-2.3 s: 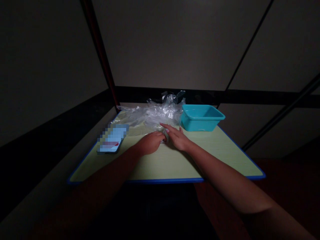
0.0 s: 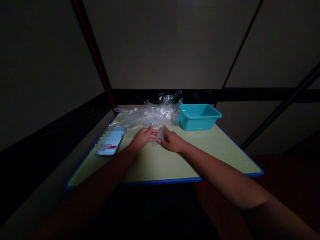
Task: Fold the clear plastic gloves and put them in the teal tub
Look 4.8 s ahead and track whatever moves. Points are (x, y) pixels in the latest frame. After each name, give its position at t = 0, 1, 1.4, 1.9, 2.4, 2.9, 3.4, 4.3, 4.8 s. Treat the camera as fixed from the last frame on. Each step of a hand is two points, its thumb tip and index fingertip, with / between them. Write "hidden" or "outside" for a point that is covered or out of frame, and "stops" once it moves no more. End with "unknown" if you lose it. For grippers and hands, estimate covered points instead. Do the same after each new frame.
clear plastic glove: (161, 136) (156, 138) stops
left hand: (154, 123)/(159, 133) (154, 128)/(155, 137) (148, 126)/(150, 134) (149, 128)/(151, 133) (152, 135)/(153, 134) (151, 137)/(153, 134) (152, 136)/(155, 133) (154, 142)/(157, 134) (154, 143)/(155, 133)
right hand: (158, 142)/(162, 125) (160, 144)/(154, 133) (158, 147)/(152, 135) (155, 146)/(152, 132) (153, 146)/(154, 130) (160, 149)/(155, 135) (158, 151)/(155, 136) (159, 149)/(155, 137) (158, 144)/(156, 134)

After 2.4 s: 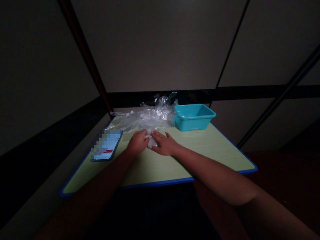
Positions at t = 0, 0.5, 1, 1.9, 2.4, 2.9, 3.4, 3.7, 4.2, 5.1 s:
left hand: (148, 138)/(150, 136) (148, 139)/(150, 136) (148, 139)/(151, 135) (150, 144)/(153, 136) (151, 145)/(151, 135) (150, 146)/(151, 135) (152, 142)/(152, 141) (152, 142)/(149, 141) (155, 146)/(147, 140) (156, 150)/(148, 144)
right hand: (149, 148)/(150, 132) (157, 150)/(151, 137) (154, 153)/(151, 138) (155, 150)/(152, 139) (154, 146)/(152, 136) (152, 147)/(151, 135) (151, 149)/(152, 135) (152, 150)/(152, 136) (156, 155)/(149, 140) (159, 148)/(151, 142)

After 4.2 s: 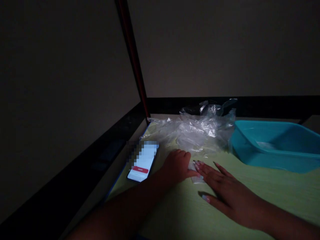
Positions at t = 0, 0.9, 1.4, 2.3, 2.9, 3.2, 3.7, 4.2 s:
clear plastic glove: (196, 173) (196, 172) (198, 172) (198, 176) (198, 179) (193, 176) (199, 175) (201, 177)
left hand: (200, 177)/(188, 162) (205, 188)/(190, 168) (204, 190)/(189, 167) (209, 190)/(199, 173) (203, 196)/(196, 172) (201, 195)/(188, 170) (208, 194)/(193, 172) (208, 176)/(196, 175)
right hand: (206, 197)/(196, 168) (212, 188)/(199, 175) (212, 195)/(200, 189) (209, 202)/(196, 176) (209, 206)/(198, 169) (209, 208)/(193, 179) (210, 215)/(193, 183) (211, 218)/(193, 185)

